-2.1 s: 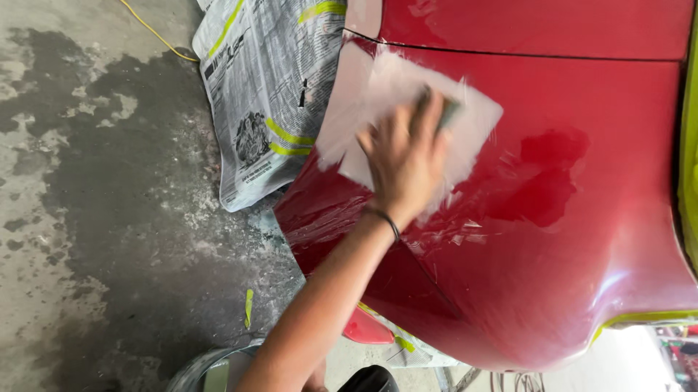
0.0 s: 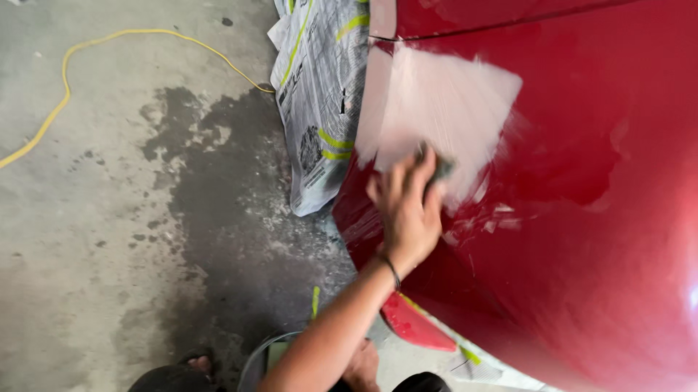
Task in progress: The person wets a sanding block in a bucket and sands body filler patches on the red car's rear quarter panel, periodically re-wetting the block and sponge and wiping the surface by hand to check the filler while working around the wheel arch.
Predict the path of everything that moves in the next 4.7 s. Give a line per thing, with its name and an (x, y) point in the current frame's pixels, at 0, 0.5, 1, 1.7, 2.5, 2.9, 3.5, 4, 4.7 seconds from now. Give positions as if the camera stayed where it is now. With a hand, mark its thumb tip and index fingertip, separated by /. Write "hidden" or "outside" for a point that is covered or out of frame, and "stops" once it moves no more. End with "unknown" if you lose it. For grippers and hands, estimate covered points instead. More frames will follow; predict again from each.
sanding block wrapped in dark sandpaper: (435, 164) (391, 137) (260, 153) (246, 152) (237, 150) outside (139, 153) (205, 132) (230, 215)
blue-grey plastic bucket: (286, 372) (286, 372) (286, 372) (286, 372) (286, 372) (286, 372) (305, 373) (308, 377) (218, 200)
left hand: (440, 175)/(427, 138) (404, 166)/(387, 137) (270, 157)/(249, 149) (251, 153)/(233, 147) (240, 152)/(227, 144) outside (109, 137)/(123, 144) (201, 114)/(222, 133) (229, 213)/(239, 219)

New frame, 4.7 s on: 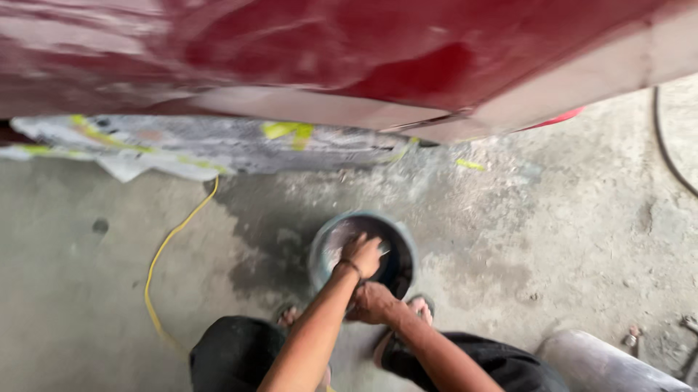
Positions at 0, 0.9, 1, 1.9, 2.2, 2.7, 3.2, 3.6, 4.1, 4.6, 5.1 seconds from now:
sanding block wrapped in dark sandpaper: (381, 249) hidden hidden hidden hidden hidden (380, 240) (376, 240) (409, 240) (527, 151) (541, 109)
blue-grey plastic bucket: (363, 259) (380, 254) (386, 255) (401, 240) (398, 229) (379, 262) (372, 279) stops
left hand: (381, 251)/(383, 240) (372, 253)/(374, 248) (382, 250)/(385, 243) (380, 277)/(382, 264) (310, 328)/(310, 323) (394, 245)/(395, 241) (387, 243)/(386, 230) (381, 240)/(386, 215) (393, 236)/(412, 208) (364, 218)/(364, 185) (346, 220)/(338, 207)
right hand: (350, 298)/(352, 291) (349, 261)/(357, 262) (352, 260)/(361, 261) (386, 235)/(396, 240) (395, 223)/(406, 231) (356, 258)/(368, 270) (634, 134)/(576, 140) (500, 181)/(500, 164) (433, 230)/(402, 222) (490, 184)/(535, 163) (508, 107)/(562, 93)

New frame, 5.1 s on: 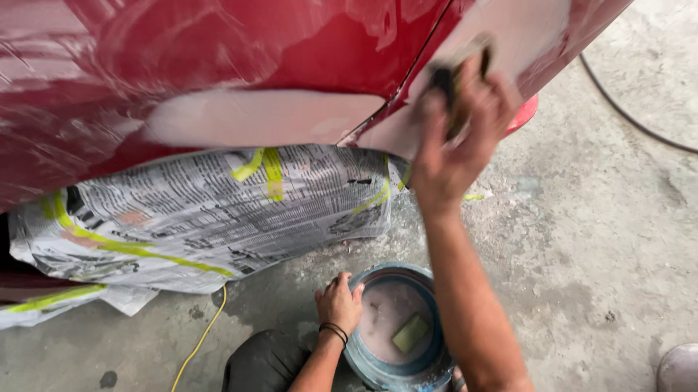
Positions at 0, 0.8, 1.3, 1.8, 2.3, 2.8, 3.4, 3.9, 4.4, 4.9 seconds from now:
sanding block wrapped in dark sandpaper: (458, 85) (454, 82) outside outside (432, 105) (418, 83) (458, 78) outside outside (542, 13)
right hand: (434, 95)/(465, 66) (446, 66)/(476, 44) (502, 15)/outside (495, 27)/(518, 10) (434, 135)/(445, 121) (433, 124)/(441, 101) (458, 66)/(488, 49) outside outside (520, 21)/outside

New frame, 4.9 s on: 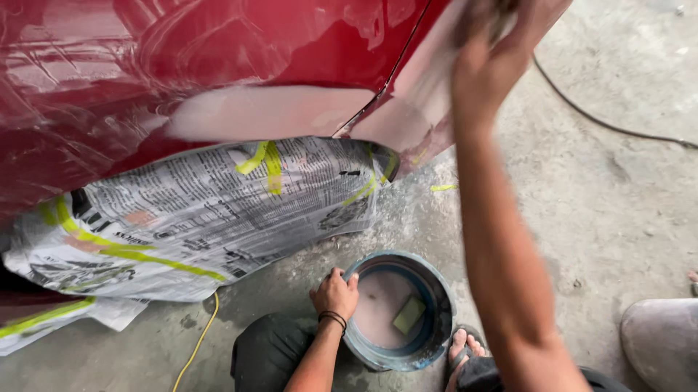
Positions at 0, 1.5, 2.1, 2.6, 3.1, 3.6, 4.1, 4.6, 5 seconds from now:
sanding block wrapped in dark sandpaper: (496, 16) (428, 103) (448, 38) (424, 60) (450, 15) outside (466, 8) (445, 56) (446, 65)
left hand: (356, 274)/(341, 271) (348, 280)/(331, 274) (332, 280)/(309, 272) (343, 271)/(322, 251) (339, 278)/(322, 249) (337, 281)/(324, 258) (335, 285)/(322, 261) stops
right hand: (479, 24)/outside (423, 110)/(431, 97) (450, 73)/(461, 43) (421, 71)/(442, 33) (435, 48)/(461, 10) (445, 36)/(465, 1) (431, 48)/(467, 17) (429, 63)/(460, 36) (420, 83)/(448, 61)

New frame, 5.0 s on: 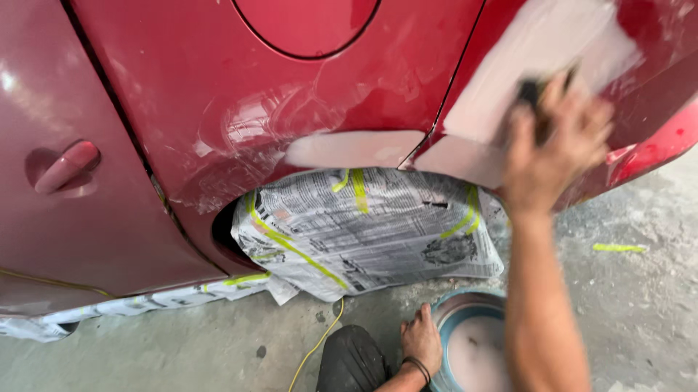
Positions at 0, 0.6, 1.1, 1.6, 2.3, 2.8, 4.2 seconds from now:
sanding block wrapped in dark sandpaper: (544, 100) (493, 117) (525, 51) (512, 59) (488, 122) (479, 121) (549, 65)
right hand: (514, 121)/(547, 96) (485, 115)/(515, 86) (489, 91)/(522, 55) (505, 119)/(509, 93) (490, 143)/(490, 120) (468, 131)/(489, 103) (527, 75)/(555, 69)

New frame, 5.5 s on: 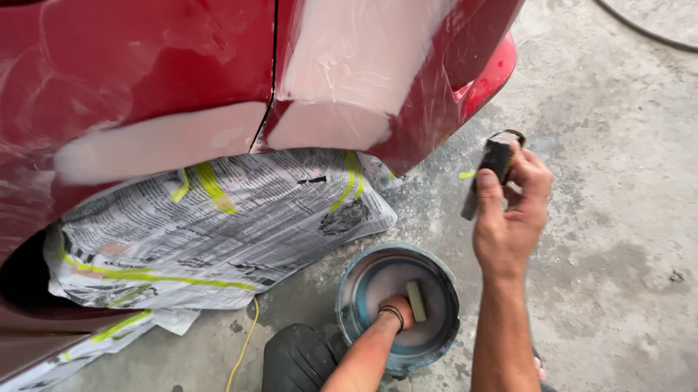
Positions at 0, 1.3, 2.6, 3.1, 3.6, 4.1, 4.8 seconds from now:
sanding block wrapped in dark sandpaper: (494, 169) (521, 158) (469, 166) (484, 179) (458, 162) (379, 106) (375, 108)
left hand: (420, 319)/(415, 309) (402, 128)/(439, 67) (289, 179)/(339, 134) (265, 186)/(304, 131) (382, 229)/(397, 195) (374, 283)/(345, 243) (374, 285)/(345, 245)
right hand: (470, 158)/(496, 134) (518, 154)/(539, 138) (463, 173)/(485, 155) (468, 179)/(487, 162) (443, 157)/(460, 138) (378, 130)/(381, 111) (375, 105)/(375, 89)

